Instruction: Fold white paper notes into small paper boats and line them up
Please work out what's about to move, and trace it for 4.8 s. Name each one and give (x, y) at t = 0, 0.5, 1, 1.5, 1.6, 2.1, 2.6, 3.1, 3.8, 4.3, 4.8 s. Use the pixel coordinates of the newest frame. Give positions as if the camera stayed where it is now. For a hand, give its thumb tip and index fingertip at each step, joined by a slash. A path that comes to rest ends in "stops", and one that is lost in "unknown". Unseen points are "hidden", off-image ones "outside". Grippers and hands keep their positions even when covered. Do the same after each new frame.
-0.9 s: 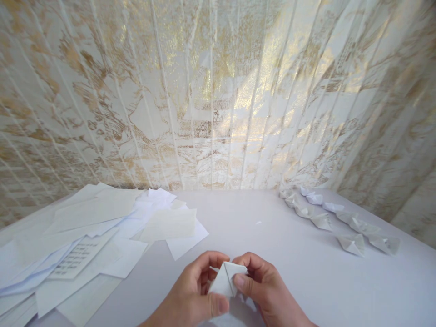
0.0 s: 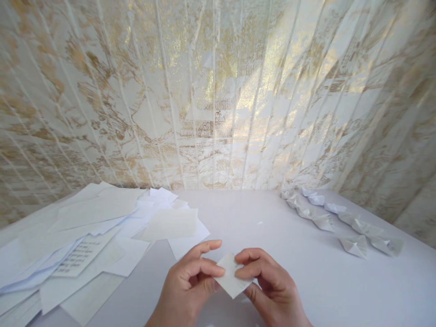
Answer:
folded white paper boat: (232, 276) (227, 267) (227, 267) (228, 269) (228, 270) (225, 276) (223, 276) (223, 276) (227, 279) (230, 279) (229, 290)
left hand: (221, 278)/(223, 279) (222, 269)/(220, 281) (221, 264)/(217, 279) (222, 266)/(206, 277) (222, 268)/(204, 278) (228, 275)/(219, 278) (231, 280)/(224, 285) (233, 278)/(221, 284) (240, 282)/(226, 295) (228, 287)/(225, 291) (229, 293)/(227, 299)
right hand: (238, 281)/(237, 282) (237, 270)/(239, 282) (233, 268)/(239, 281) (230, 271)/(241, 283) (231, 272)/(242, 282) (230, 276)/(241, 284) (229, 268)/(240, 282) (233, 263)/(236, 289) (225, 280)/(238, 299) (231, 276)/(240, 293) (236, 292)/(249, 313)

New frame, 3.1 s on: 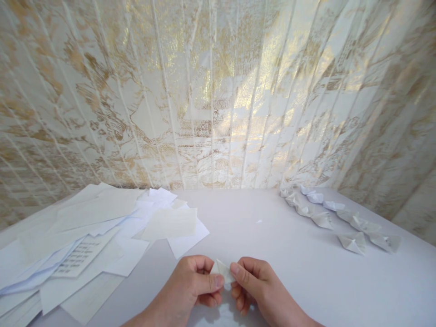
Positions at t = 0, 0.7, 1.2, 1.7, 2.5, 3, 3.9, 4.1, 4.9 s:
folded white paper boat: (221, 273) (225, 276) (228, 277) (228, 287) (226, 290) (230, 279) (225, 280) (226, 280) (226, 277)
left hand: (231, 275)/(220, 282) (238, 279)/(225, 292) (227, 285)/(224, 288) (228, 290)/(226, 296) (231, 284)/(220, 298) (230, 280)/(220, 297) (236, 294)/(234, 271) (240, 297)/(234, 274) (232, 290)/(230, 263)
right hand: (231, 261)/(235, 286) (224, 277)/(237, 296) (230, 274)/(239, 290) (234, 289)/(247, 310) (229, 296)/(245, 310) (231, 272)/(241, 299) (227, 293)/(233, 288) (234, 293)/(229, 281) (239, 284)/(227, 275)

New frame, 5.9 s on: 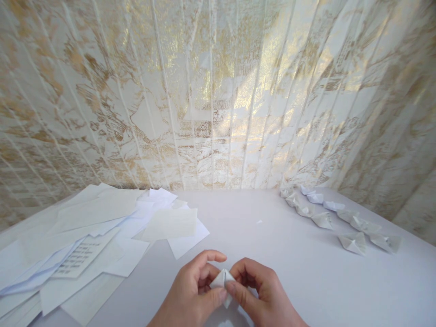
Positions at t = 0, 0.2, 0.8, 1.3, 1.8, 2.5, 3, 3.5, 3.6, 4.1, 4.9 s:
folded white paper boat: (224, 284) (225, 287) (227, 298) (227, 283) (226, 284) (229, 298) (230, 302) (227, 275) (226, 275) (220, 278) (223, 291)
left hand: (233, 286)/(226, 265) (232, 283)/(227, 286) (227, 289)/(223, 302) (233, 282)/(233, 300) (239, 298)/(228, 299) (235, 290)/(221, 312) (239, 299)/(222, 319) (228, 269)/(224, 268) (228, 269)/(225, 270) (226, 284)/(226, 275) (217, 299)/(225, 296)
right hand: (226, 281)/(232, 292) (226, 284)/(232, 295) (225, 296)/(239, 309) (228, 271)/(239, 287) (225, 275)/(242, 292) (226, 283)/(237, 298) (226, 288)/(244, 309) (234, 276)/(228, 283) (236, 273)/(223, 275) (230, 283)/(218, 284) (236, 297)/(228, 300)

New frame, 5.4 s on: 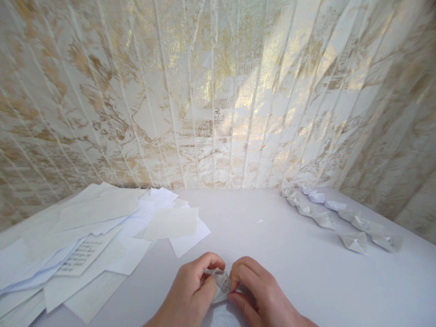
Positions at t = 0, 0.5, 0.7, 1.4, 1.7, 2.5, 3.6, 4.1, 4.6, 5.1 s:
folded white paper boat: (221, 285) (220, 282) (221, 280) (222, 273) (222, 273) (218, 293) (221, 301) (221, 304) (222, 303) (225, 291)
left hand: (213, 279)/(227, 276) (213, 282)/(226, 270) (225, 280)/(226, 269) (218, 290)/(228, 265) (227, 278)/(229, 278) (213, 275)/(219, 285) (209, 285)/(224, 279) (210, 287)/(216, 296) (212, 285)/(215, 299) (219, 320)/(226, 301)
right hand: (241, 295)/(235, 299) (238, 292)/(228, 301) (239, 290)/(231, 302) (236, 283)/(235, 298) (234, 282)/(235, 302) (234, 288)/(229, 299) (239, 286)/(230, 302) (230, 297)/(231, 306) (236, 299)/(234, 312) (238, 297)/(237, 309)

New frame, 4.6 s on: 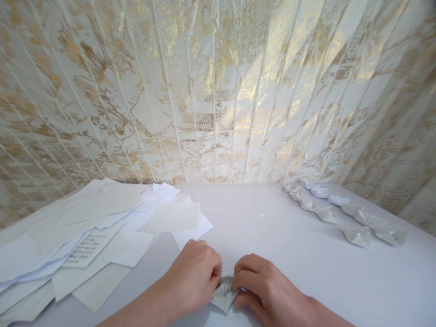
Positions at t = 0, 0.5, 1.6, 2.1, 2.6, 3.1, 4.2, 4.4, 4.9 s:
folded white paper boat: (225, 294) (227, 283) (225, 280) (224, 278) (226, 278) (228, 277) (228, 280) (227, 274) (229, 272)
left hand: (215, 277)/(218, 290) (221, 311)/(229, 293) (211, 291)/(221, 301) (217, 292)/(223, 307) (214, 283)/(213, 291) (211, 281)/(210, 292) (224, 282)/(227, 289) (223, 281)/(223, 283) (221, 264)/(228, 273)
right hand: (238, 291)/(236, 303) (240, 289)/(239, 300) (237, 296)/(228, 296) (233, 294)/(230, 302) (238, 286)/(240, 292) (239, 279)/(246, 292) (239, 282)/(245, 289) (240, 278)/(246, 278) (250, 267)/(250, 273)

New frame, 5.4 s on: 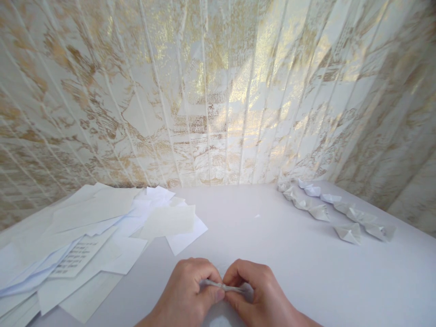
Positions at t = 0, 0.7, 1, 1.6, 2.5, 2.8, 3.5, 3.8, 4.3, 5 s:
folded white paper boat: (223, 287) (222, 278) (223, 276) (223, 281) (222, 286) (222, 286) (220, 287) (217, 287) (216, 280) (221, 294)
left hand: (217, 288)/(222, 298) (204, 276)/(203, 290) (204, 279)/(201, 290) (201, 282)/(199, 294) (211, 277)/(204, 296) (209, 274)/(202, 295) (205, 278)/(211, 270) (211, 272)/(214, 281) (213, 271)/(208, 278) (204, 284)/(206, 288)
right hand: (230, 291)/(226, 297) (249, 273)/(244, 288) (247, 276)/(243, 279) (254, 281)/(243, 295) (252, 286)/(244, 306) (241, 292)/(236, 299) (239, 299)/(233, 299) (245, 278)/(232, 295) (227, 285)/(241, 294) (238, 288)/(246, 299)

